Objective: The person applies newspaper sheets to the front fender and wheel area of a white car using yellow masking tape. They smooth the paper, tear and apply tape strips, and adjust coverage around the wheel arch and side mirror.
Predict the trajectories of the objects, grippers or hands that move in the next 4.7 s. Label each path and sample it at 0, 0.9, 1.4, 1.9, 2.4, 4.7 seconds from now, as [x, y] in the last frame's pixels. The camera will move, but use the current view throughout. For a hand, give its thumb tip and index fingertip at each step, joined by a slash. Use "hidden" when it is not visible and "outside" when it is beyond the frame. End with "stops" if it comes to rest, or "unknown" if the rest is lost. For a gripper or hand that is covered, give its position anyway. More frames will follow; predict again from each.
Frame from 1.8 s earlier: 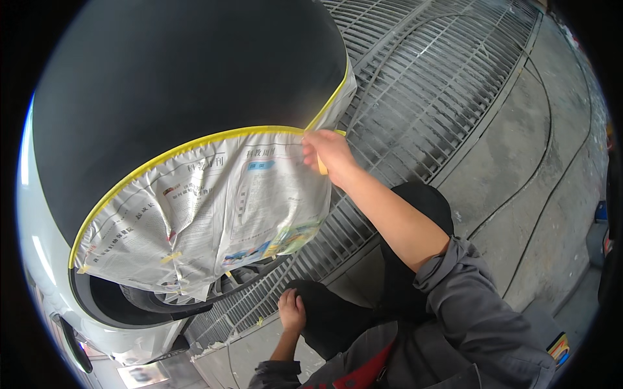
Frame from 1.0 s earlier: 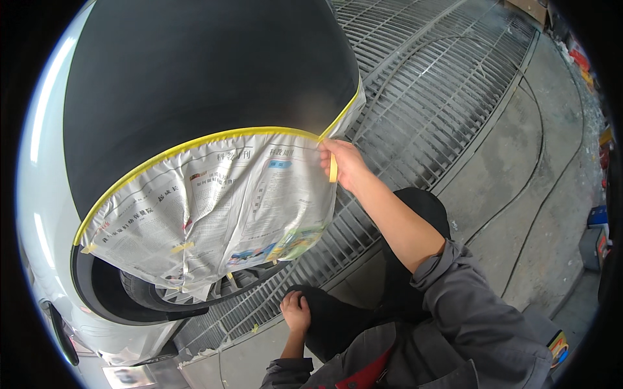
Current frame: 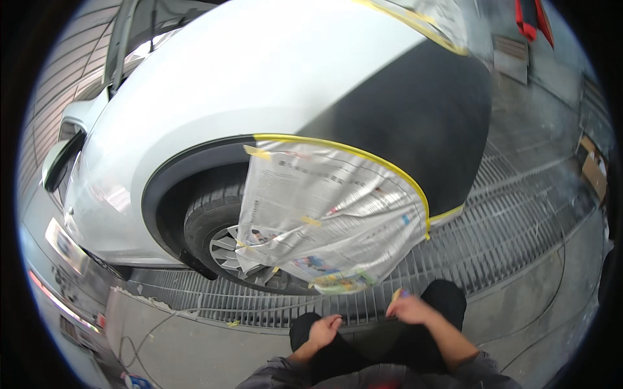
roll of yellow masking tape: [397, 301] outside hidden hidden hidden hidden
left hand: [339, 320]/[340, 318] [328, 382]/[333, 375] unknown
right hand: [393, 310]/[390, 315] outside unknown

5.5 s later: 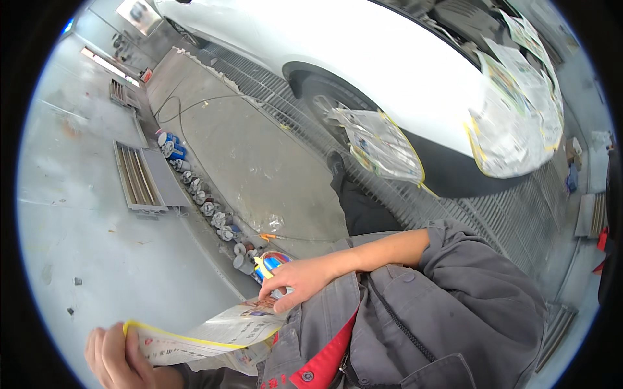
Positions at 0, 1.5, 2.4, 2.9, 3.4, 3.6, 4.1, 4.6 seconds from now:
roll of yellow masking tape: [273, 265] [186, 133] [173, 156] [183, 165] [237, 158] [260, 156] [339, 172] [339, 185]
newspaper sheet with yellow taped edge: [224, 336] [153, 163] [146, 186] [158, 162] [192, 125] [207, 104] [229, 98] [277, 103]
left hand: [119, 336]/[112, 323] [96, 111]/[95, 108] [85, 130]/[84, 126] [102, 98]/[102, 93] [136, 57]/[137, 52] [159, 33]/[159, 28] [179, 13]/[179, 7] [292, 39]/[294, 34]
right hand: [279, 312]/[266, 299] [167, 165]/[170, 147] [154, 180]/[156, 172] [156, 193]/[164, 168] [208, 166]/[218, 153] [226, 152]/[247, 143] [320, 156]/[324, 156] [331, 169]/[332, 170]

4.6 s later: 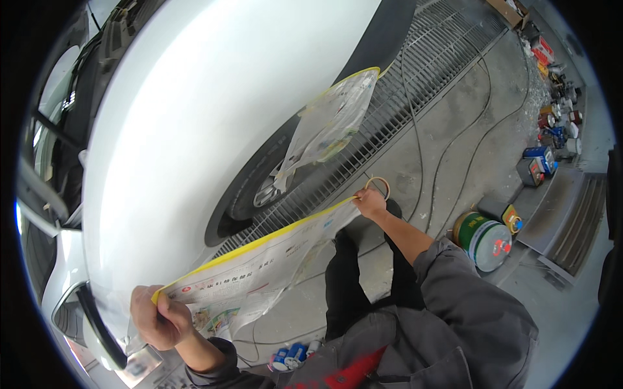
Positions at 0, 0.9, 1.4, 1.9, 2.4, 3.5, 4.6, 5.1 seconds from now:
roll of yellow masking tape: [377, 189] [342, 161] [340, 158] [345, 161] [341, 154] [335, 160] [335, 156] [328, 156]
newspaper sheet with yellow taped edge: [263, 272] [308, 185] [305, 182] [312, 189] [314, 179] [272, 181] [293, 182] [289, 189]
left hand: [159, 297]/[148, 291] [279, 139]/[278, 133] [287, 141]/[286, 138] [301, 143]/[299, 148] [319, 142]/[334, 139] [317, 161]/[327, 152] [296, 144]/[301, 126] [303, 198]/[299, 191]
right hand: [355, 199]/[355, 196] [328, 156]/[328, 158] [327, 150]/[326, 151] [331, 153]/[337, 152] [330, 145]/[333, 143] [325, 156]/[330, 148] [326, 151]/[332, 143] [319, 166]/[317, 165]

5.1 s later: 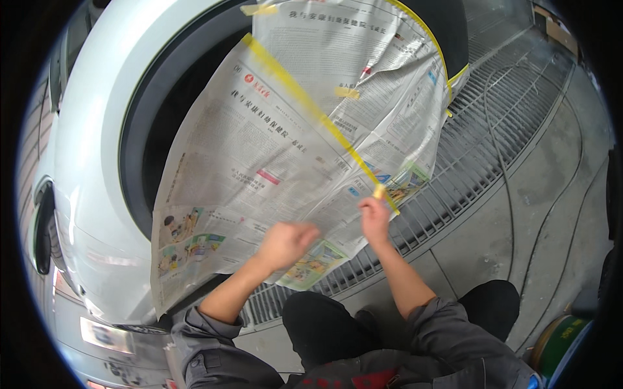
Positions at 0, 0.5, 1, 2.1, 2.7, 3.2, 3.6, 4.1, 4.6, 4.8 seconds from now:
roll of yellow masking tape: [379, 195] [311, 195] [309, 203] [363, 221] [365, 228] [332, 240] [318, 240] [278, 268] [276, 263] [280, 263]
left hand: [312, 235]/[311, 224] [289, 198]/[293, 201] [295, 202]/[300, 202] [142, 237]/[145, 238] [138, 233]/[139, 241] [328, 244]/[323, 232] [309, 245]/[311, 244] [261, 272]/[261, 272] [255, 257]/[257, 255] [267, 262]/[269, 258]
right hand: [363, 208]/[360, 206] [311, 222]/[304, 224] [309, 219]/[301, 204] [356, 214]/[358, 218] [356, 221]/[360, 226] [343, 249]/[323, 233] [321, 242]/[313, 234] [275, 271]/[277, 268] [271, 265]/[275, 261] [275, 263]/[278, 259]

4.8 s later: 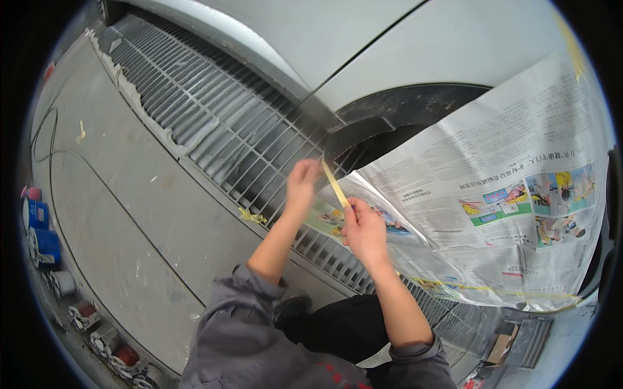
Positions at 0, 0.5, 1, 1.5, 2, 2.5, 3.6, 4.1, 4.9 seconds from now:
roll of yellow masking tape: [349, 214] [351, 202] [337, 226] [345, 212] [401, 323] [403, 316] hidden hidden hidden
short strip of yellow tape: [334, 183] [333, 177] [327, 176] [323, 169] hidden hidden hidden hidden hidden
left hand: [316, 165]/[319, 164] [332, 181]/[336, 176] [328, 177]/[330, 176] [326, 171]/[329, 169] [356, 263]/[355, 264] [404, 303]/[410, 297] unknown
right hand: [348, 208]/[348, 203] [351, 195]/[349, 194] [348, 203]/[343, 206] [350, 199]/[339, 202] [398, 328]/[404, 313] [400, 324]/[397, 315] unknown

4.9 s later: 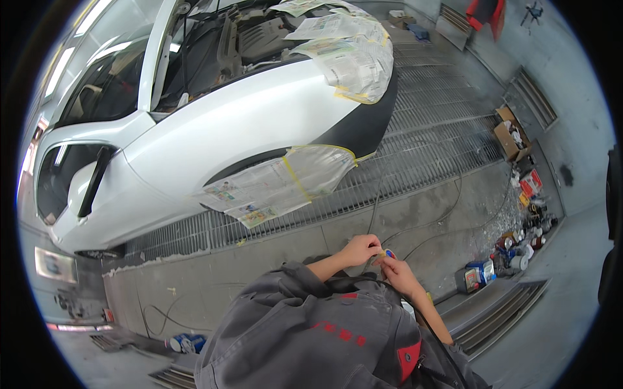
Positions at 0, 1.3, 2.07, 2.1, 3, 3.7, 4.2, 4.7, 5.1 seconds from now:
roll of yellow masking tape: [387, 256] [387, 200] [459, 251] [458, 249] [485, 168] [481, 97] [446, 51] [421, 26] [408, 14]
left hand: [379, 249]/[377, 249] [377, 205]/[375, 207] [454, 260]/[454, 258] [454, 259]/[454, 257] [476, 177]/[474, 179] [452, 136]/[450, 137] [422, 59]/[420, 62] [398, 58]/[396, 61] [384, 45]/[383, 48]
right hand: [384, 267]/[376, 265] [398, 203]/[399, 209] [466, 239]/[468, 240] [467, 238]/[469, 239] [496, 170]/[495, 176] [487, 101]/[487, 106] [473, 74]/[475, 78] [439, 46]/[440, 49] [405, 16]/[406, 18]

